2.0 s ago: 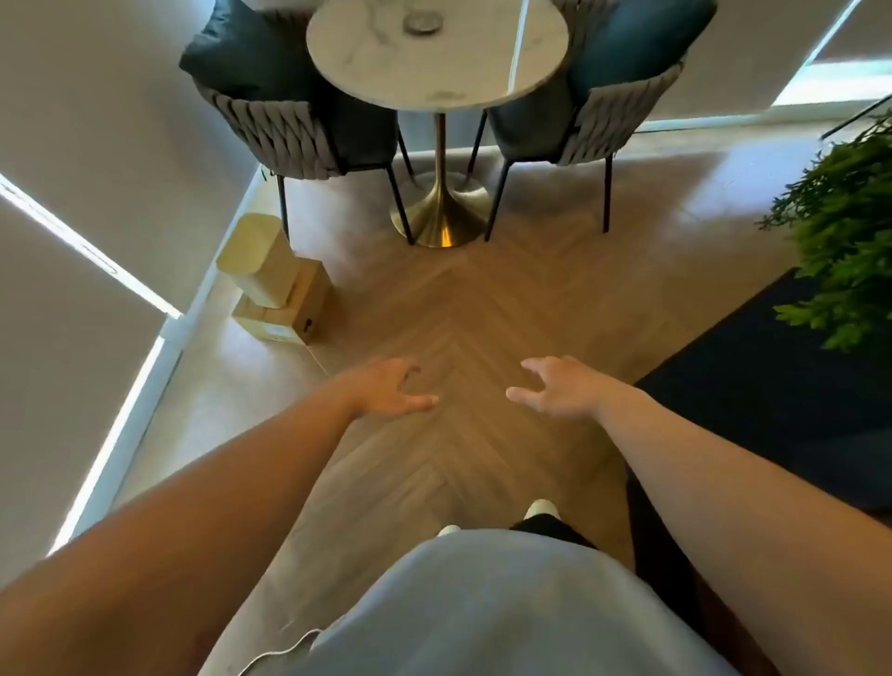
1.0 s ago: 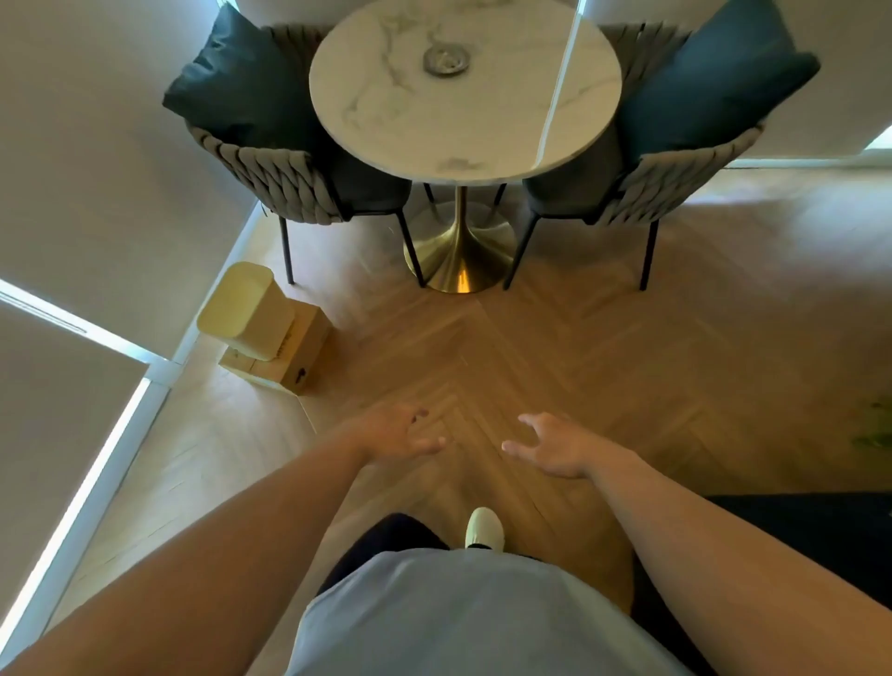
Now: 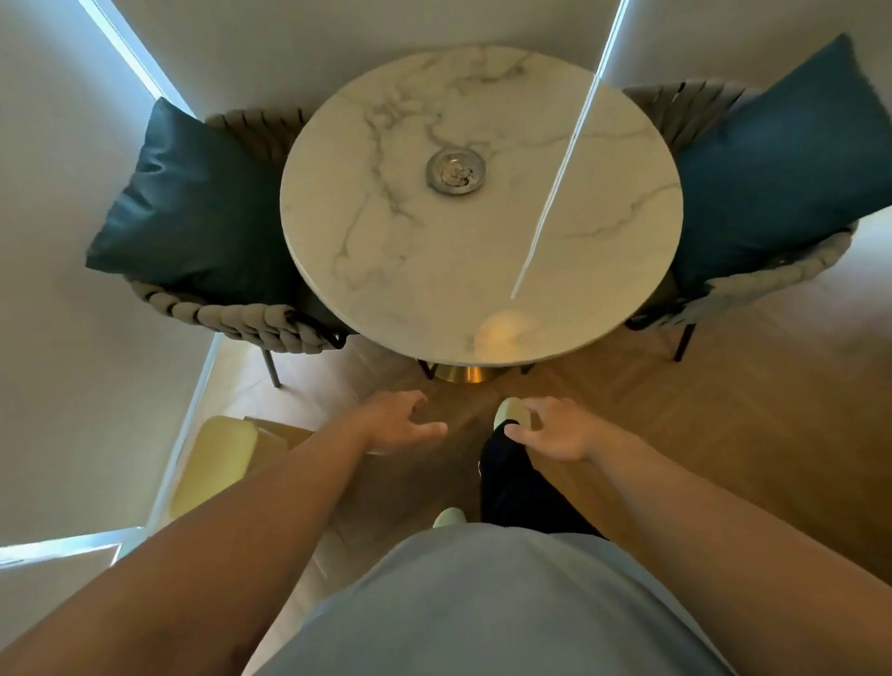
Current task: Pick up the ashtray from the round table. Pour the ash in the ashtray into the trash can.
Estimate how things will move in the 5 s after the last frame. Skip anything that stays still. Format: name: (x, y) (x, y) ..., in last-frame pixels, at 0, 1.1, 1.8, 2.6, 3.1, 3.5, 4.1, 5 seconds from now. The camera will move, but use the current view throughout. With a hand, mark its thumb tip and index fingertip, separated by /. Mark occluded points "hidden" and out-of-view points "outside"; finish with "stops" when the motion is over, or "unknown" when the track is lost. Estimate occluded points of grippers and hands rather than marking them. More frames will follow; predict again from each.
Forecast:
round metal ashtray: (456, 171) (456, 171) (455, 172) (456, 175) (452, 169) (441, 185) (450, 227) (455, 330)
left hand: (446, 427)/(426, 403) (445, 217)/(426, 212) (440, 194)/(424, 157) (450, 191)/(434, 161) (447, 183)/(430, 158) (427, 208)/(417, 170) (440, 257)/(424, 211) (463, 367)/(421, 315)
right hand: (505, 424)/(521, 397) (487, 211)/(502, 212) (468, 193)/(479, 161) (470, 199)/(474, 155) (462, 196)/(472, 154) (451, 214)/(464, 167) (469, 261)/(471, 205) (491, 363)/(464, 294)

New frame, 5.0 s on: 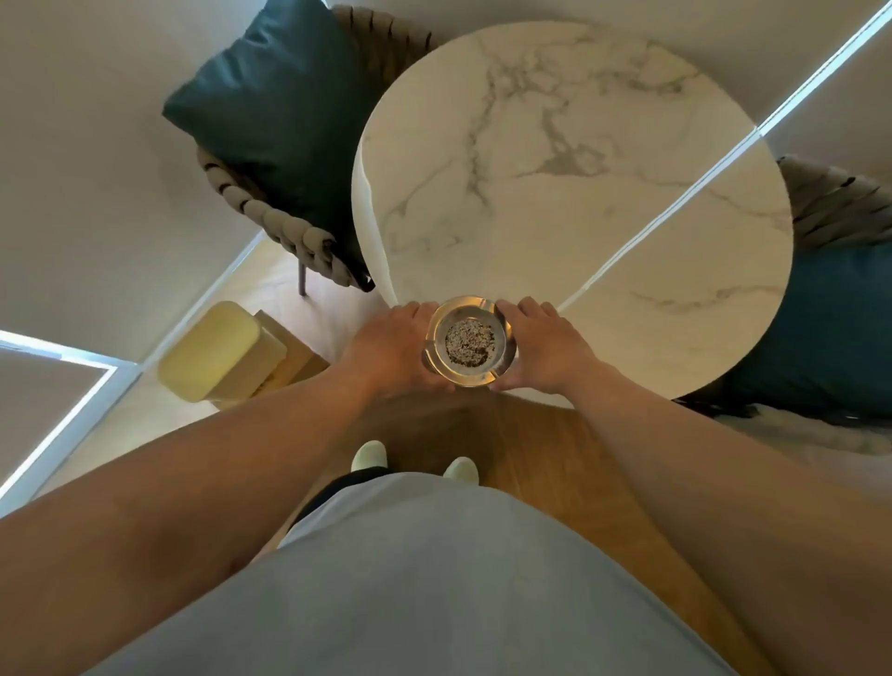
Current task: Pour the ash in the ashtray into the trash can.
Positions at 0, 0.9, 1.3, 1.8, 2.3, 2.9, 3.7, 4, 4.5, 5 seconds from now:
round metal ashtray: (470, 342) (215, 386) (156, 381) (138, 339) (161, 352) (194, 351) (205, 328) (201, 328) (193, 336) (193, 342)
left hand: (458, 384)/(443, 311) (231, 435)/(194, 361) (184, 427)/(138, 372) (180, 378)/(123, 354) (194, 381)/(149, 364) (212, 378)/(178, 356) (215, 381)/(164, 345) stops
right hand: (487, 393)/(496, 310) (267, 419)/(251, 337) (220, 406)/(188, 331) (207, 355)/(156, 302) (214, 366)/(179, 330) (215, 328)/(206, 328) (224, 309)/(222, 307) (224, 312)/(220, 309) (218, 329)/(218, 328) (225, 339)/(221, 341)

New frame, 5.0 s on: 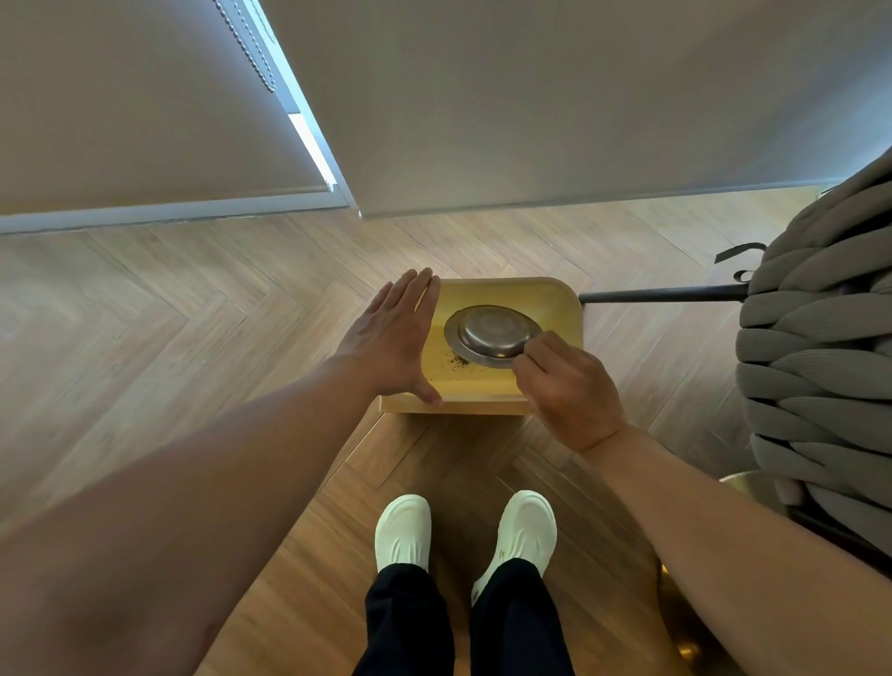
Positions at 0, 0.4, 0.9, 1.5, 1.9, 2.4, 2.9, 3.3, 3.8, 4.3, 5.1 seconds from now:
round metal ashtray: (492, 336) (488, 332) (487, 337) (488, 340) (487, 341) (486, 343) (492, 336) (507, 329) (508, 320) (496, 329) (485, 338)
left hand: (446, 400)/(437, 274) (448, 401)/(437, 274) (448, 401)/(437, 274) (447, 402)/(436, 275) (449, 401)/(438, 276) (449, 403)/(438, 275) (452, 403)/(436, 276) (457, 399)/(440, 276) (462, 391)/(447, 282) (474, 393)/(459, 289) (468, 395)/(448, 302)
right hand: (526, 364)/(523, 367) (513, 361)/(513, 361) (508, 365)/(509, 371) (509, 366)/(511, 375) (507, 368)/(511, 380) (507, 366)/(510, 380) (528, 367)/(526, 364) (542, 341)/(541, 337) (546, 337)/(556, 326) (537, 342)/(545, 331) (500, 394)/(513, 301)

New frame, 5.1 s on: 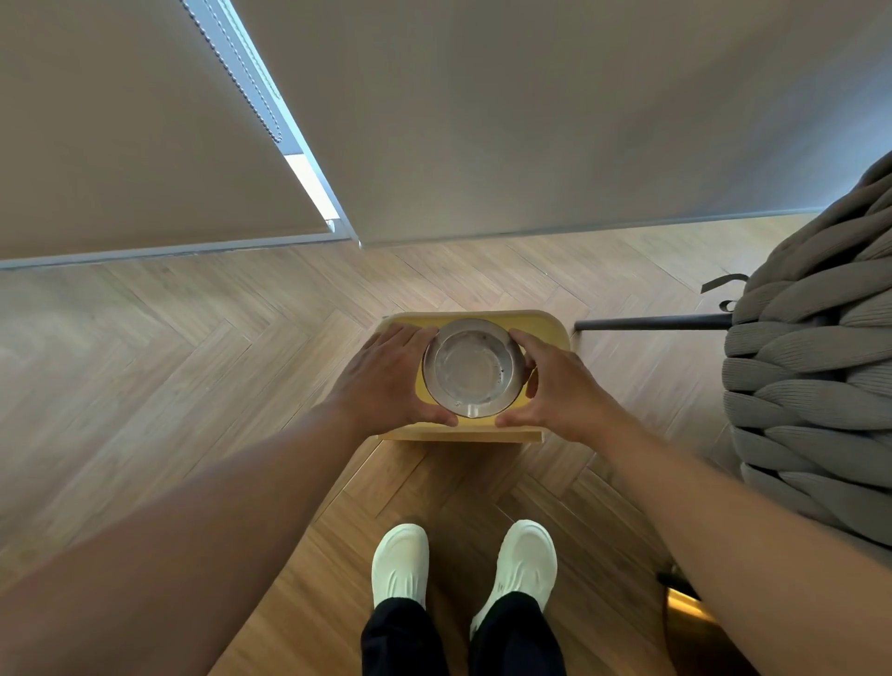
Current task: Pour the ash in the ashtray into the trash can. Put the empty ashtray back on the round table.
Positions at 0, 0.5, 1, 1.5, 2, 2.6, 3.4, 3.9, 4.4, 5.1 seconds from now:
round metal ashtray: (474, 368) (473, 365) (476, 390) (521, 471) hidden hidden hidden hidden hidden hidden
left hand: (457, 424)/(439, 334) (455, 425)/(439, 329) (465, 486)/(427, 337) outside/(374, 314) unknown
right hand: (489, 424)/(502, 332) (492, 419)/(504, 326) (495, 471)/(515, 338) outside/(626, 366) unknown

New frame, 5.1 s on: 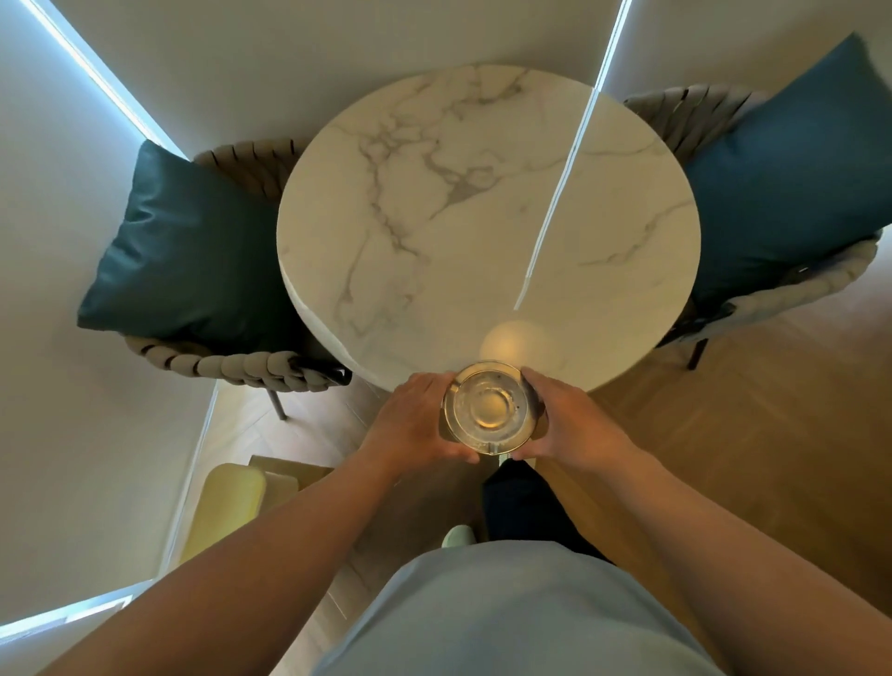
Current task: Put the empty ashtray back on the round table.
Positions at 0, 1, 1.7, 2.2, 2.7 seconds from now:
round metal ashtray: (491, 407) (490, 234) (480, 209) stops
left hand: (481, 459)/(461, 377) (488, 266)/(469, 214) (471, 238)/(455, 192) (470, 241)/(456, 193) (464, 250)/(446, 194)
right hand: (508, 459)/(512, 374) (507, 264)/(507, 215) (494, 239)/(503, 189) (494, 240)/(505, 191) (499, 248)/(510, 190)

